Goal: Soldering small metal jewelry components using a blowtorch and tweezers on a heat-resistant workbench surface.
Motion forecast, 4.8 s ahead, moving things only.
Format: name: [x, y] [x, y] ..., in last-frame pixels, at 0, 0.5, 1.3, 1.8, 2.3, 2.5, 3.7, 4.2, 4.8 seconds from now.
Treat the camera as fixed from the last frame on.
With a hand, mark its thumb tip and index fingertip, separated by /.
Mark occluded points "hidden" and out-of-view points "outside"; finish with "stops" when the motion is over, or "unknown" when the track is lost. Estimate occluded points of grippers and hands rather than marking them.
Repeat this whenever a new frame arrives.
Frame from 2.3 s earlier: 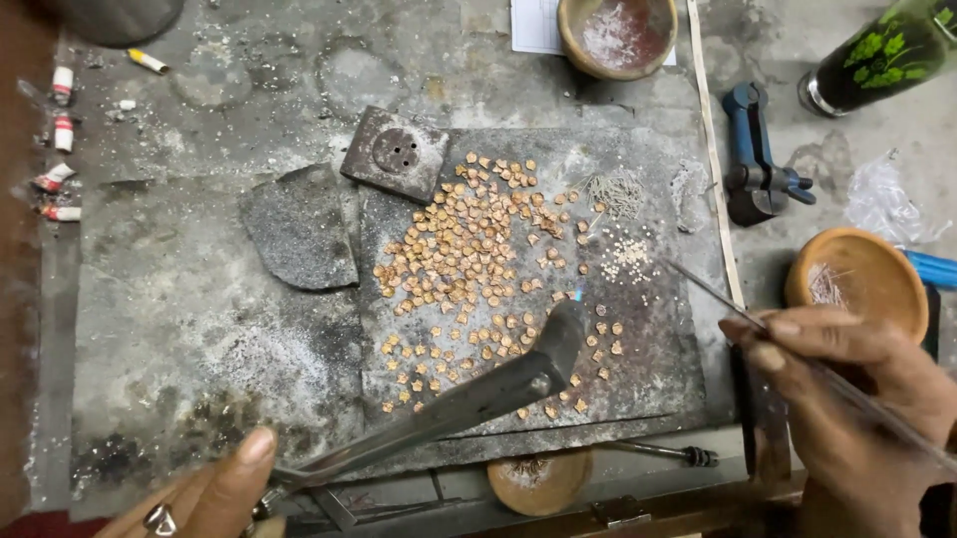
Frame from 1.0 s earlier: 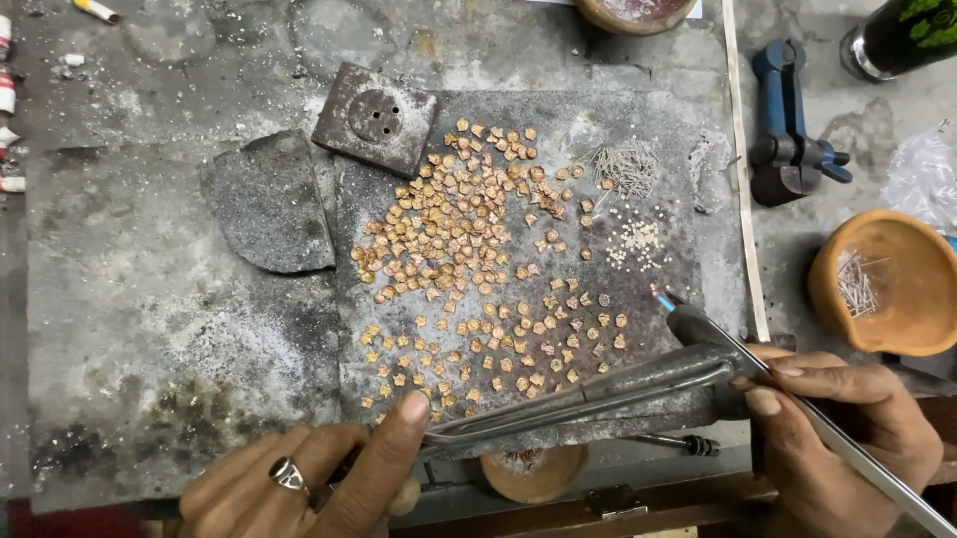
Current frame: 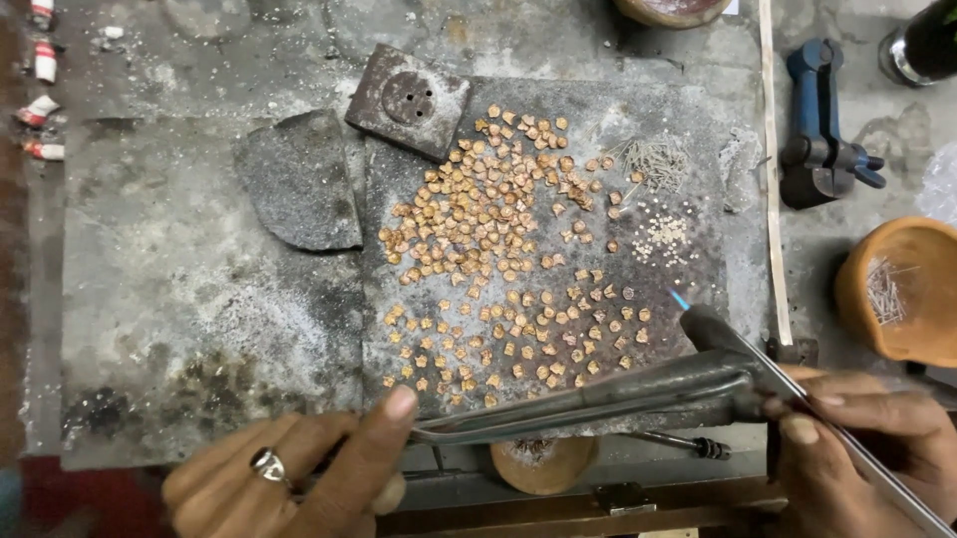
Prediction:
metal blowtorch: [561, 408] [436, 465] [449, 493] [451, 489] [452, 486] [452, 486] [390, 408] [411, 402] [560, 397]
long steel tweezers: [837, 433] [748, 460] [732, 458] [731, 455] [732, 455] [732, 454] [846, 342] [847, 332] [850, 433]
left hand: [373, 411]/[393, 396] [246, 455]/[268, 429] [259, 471]/[287, 453] [271, 458]/[288, 451] [276, 460]/[290, 451] [275, 461]/[289, 450] [261, 497]/[248, 422] [248, 465]/[228, 403] [403, 439]/[410, 384]
right hand: [794, 422]/[826, 412] [729, 469]/[744, 453] [701, 458]/[717, 445] [698, 453]/[716, 442] [695, 447]/[712, 437] [695, 450]/[714, 440] [765, 294]/[796, 288] [760, 292]/[788, 274] [783, 391]/[814, 389]

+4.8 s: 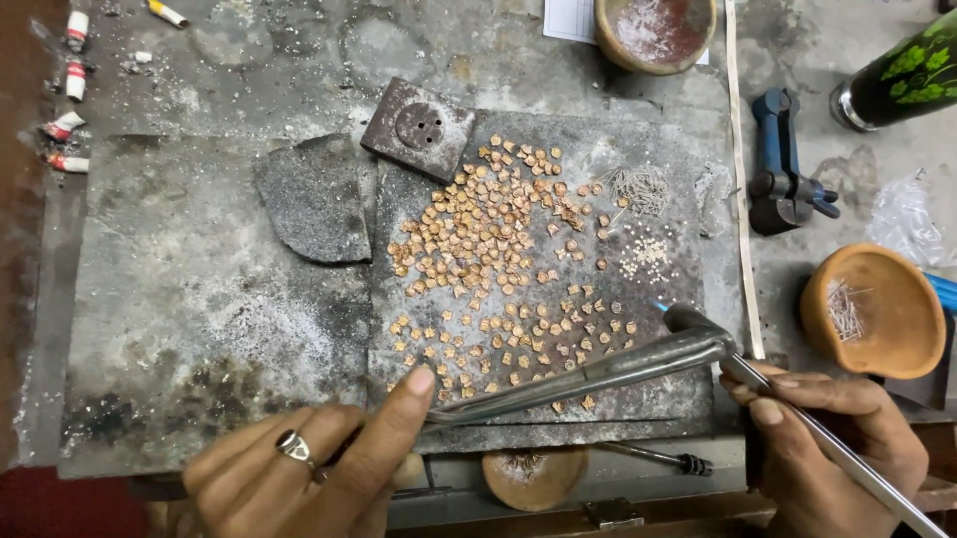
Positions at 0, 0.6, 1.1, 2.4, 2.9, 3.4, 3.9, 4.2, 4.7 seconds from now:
metal blowtorch: [561, 389] [582, 390] [582, 388] [585, 392] [472, 425] [465, 459] [472, 462] stops
long steel tweezers: [819, 435] [817, 427] [817, 425] [819, 427] [753, 449] [714, 443] stops
left hand: [416, 428]/[424, 376] [446, 426]/[451, 383] [445, 436]/[450, 383] [447, 435]/[447, 388] [278, 442]/[294, 414] [285, 449]/[305, 431] [302, 454]/[311, 436] stops
right hand: [758, 398]/[786, 395] [760, 387]/[787, 386] [762, 388]/[787, 387] [763, 388]/[791, 385] [749, 462]/[760, 441] [705, 449]/[710, 431] stops

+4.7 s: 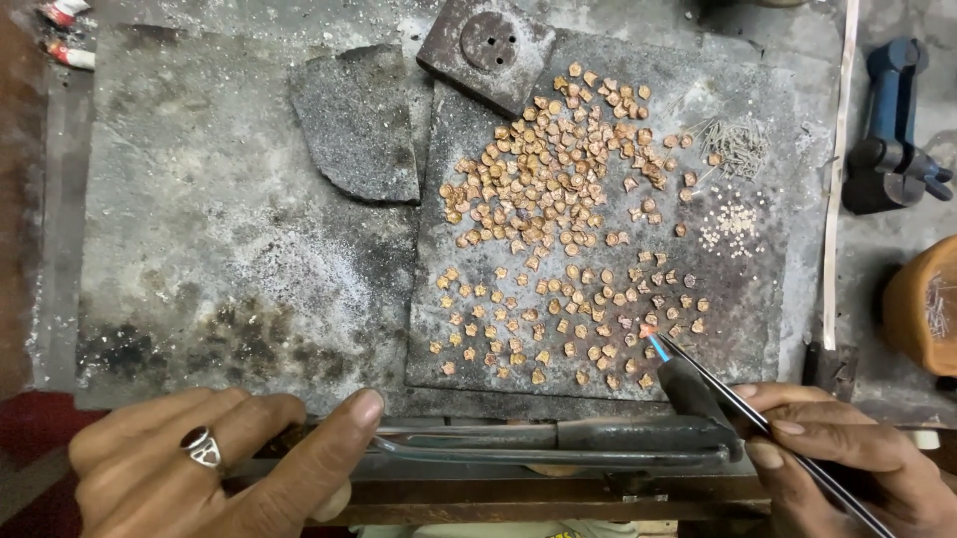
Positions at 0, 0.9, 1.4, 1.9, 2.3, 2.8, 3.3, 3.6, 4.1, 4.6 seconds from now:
metal blowtorch: [541, 441] [491, 437] [409, 411] [415, 368] [426, 369] [438, 370] [425, 373] [441, 369] [544, 372] [511, 362]
long steel tweezers: [781, 441] [792, 452] [793, 444] [907, 326] [892, 341] [942, 318] [954, 307] outside [931, 407] [934, 385]
left hand: [342, 407]/[363, 402] [262, 426]/[260, 372] [240, 321]/[198, 432] [268, 391]/[278, 301] [269, 401]/[238, 442] [300, 455]/[264, 354] [288, 456]/[263, 351] [299, 450]/[267, 350] [370, 403]/[368, 344] [349, 404]/[342, 338]
right hand: [765, 446]/[782, 431] [763, 434]/[779, 431] [768, 406]/[793, 387] [837, 285]/[879, 286] [809, 269]/[844, 263] [857, 266]/[905, 255] [873, 281]/[917, 259] [874, 271]/[901, 247] [873, 378]/[900, 367] [852, 353]/[887, 337]

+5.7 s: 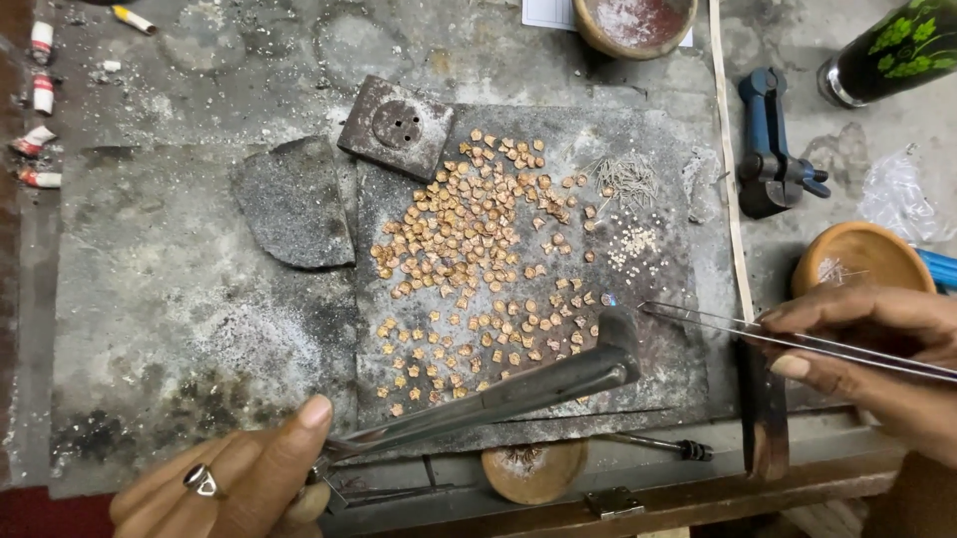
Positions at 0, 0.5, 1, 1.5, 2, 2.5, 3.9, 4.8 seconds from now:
metal blowtorch: [471, 409] [511, 427] [526, 419] [534, 411] [533, 411] [531, 408] [426, 493] [411, 506]
long steel tweezers: [815, 342] [814, 294] [793, 412] [781, 408] [776, 407] [773, 404] [717, 455] [732, 467]
left hand: [325, 447]/[313, 403] [346, 442]/[354, 411] [374, 451]/[385, 404] [384, 438]/[396, 405] [390, 438]/[398, 402] [381, 437]/[394, 399] [250, 469]/[277, 452] [233, 488]/[253, 467]
right hand: [783, 367]/[777, 329] [795, 321]/[781, 297] [746, 397]/[770, 381] [733, 394]/[764, 386] [729, 392]/[754, 384] [730, 388]/[756, 382] [695, 464]/[696, 445] [717, 475]/[721, 449]

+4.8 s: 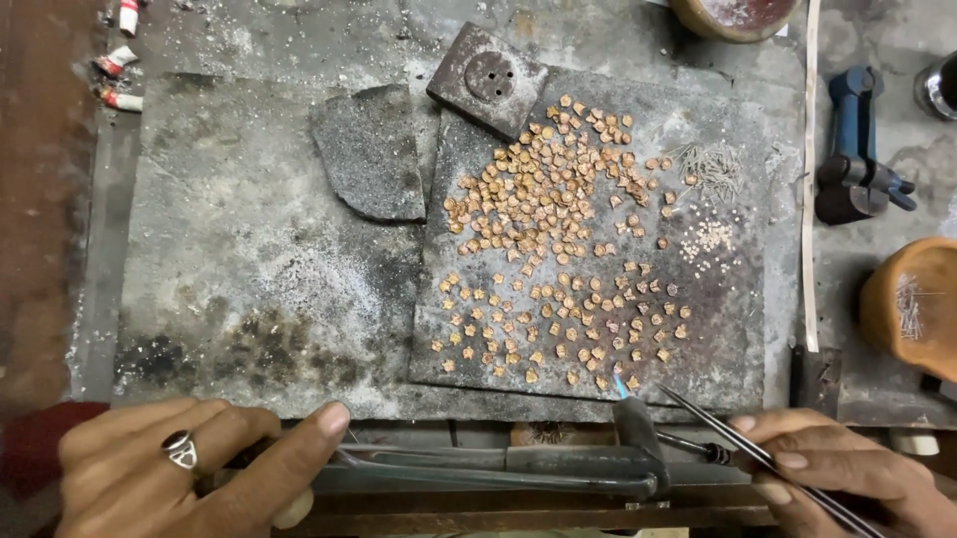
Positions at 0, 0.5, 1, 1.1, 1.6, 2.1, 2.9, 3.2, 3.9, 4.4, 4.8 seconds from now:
metal blowtorch: [478, 466] [490, 466] [496, 475] [497, 476] [494, 466] [449, 433] [354, 396] [393, 381] [502, 357] [618, 351] [591, 343]
long steel tweezers: [787, 472] [769, 457] [766, 460] [767, 460] [767, 459] [774, 464] [834, 449] [901, 324] [923, 393] [878, 397] [894, 365]
left hand: [304, 426]/[331, 407] [322, 424]/[345, 408] [321, 434]/[353, 416] [321, 432]/[353, 414] [322, 420]/[353, 408] [258, 426]/[272, 373] [177, 368]/[225, 408] [253, 334]/[261, 334] [342, 394]/[354, 339] [466, 387]/[481, 333] [419, 381]/[435, 329]
right hand: [767, 479]/[779, 453] [741, 464]/[752, 438] [739, 464]/[752, 440] [737, 465]/[751, 441] [737, 462]/[750, 440] [732, 461]/[746, 438] [789, 444]/[812, 416] [838, 304]/[866, 282] [861, 374]/[870, 357] [821, 359]/[839, 351] [828, 335]/[840, 335]

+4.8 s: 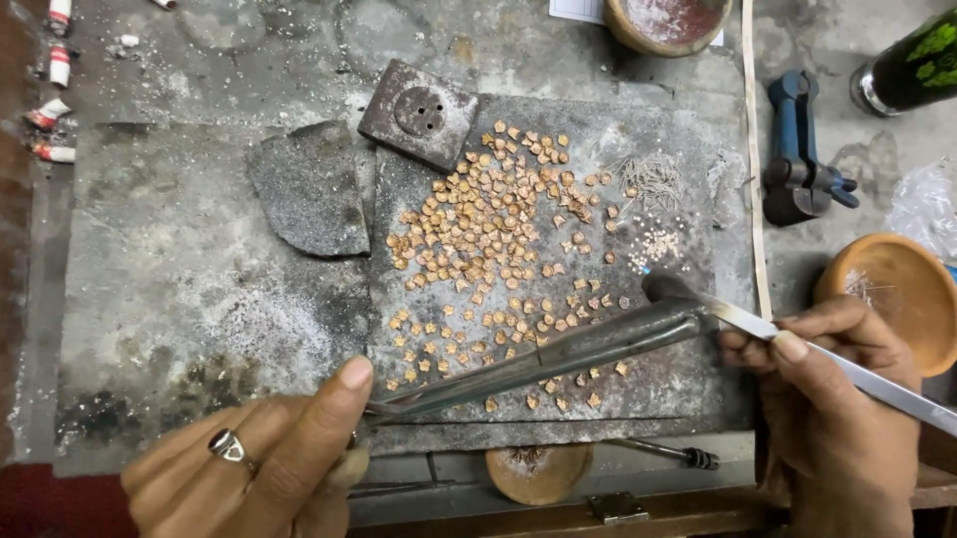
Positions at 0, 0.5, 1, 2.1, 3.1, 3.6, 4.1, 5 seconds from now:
metal blowtorch: [523, 371] [559, 379] [560, 385] [579, 387] [439, 457] [429, 464] [416, 474] [421, 481]
long steel tweezers: [840, 365] [822, 396] [815, 389] [815, 388] [733, 450] [712, 456] [698, 458] [698, 465]
left hand: [348, 424]/[359, 370] [403, 407]/[414, 370] [425, 420]/[419, 377] [441, 413]/[441, 377] [263, 468]/[267, 439] [256, 453]/[267, 440] [231, 452]/[263, 440] [238, 472]/[265, 449]
right hand: [776, 338]/[789, 337] [757, 370]/[779, 356] [774, 369]/[791, 371] [773, 372]/[791, 365] [716, 464]/[732, 444] [698, 462]/[705, 442] [682, 465]/[691, 453] [676, 463]/[689, 454]

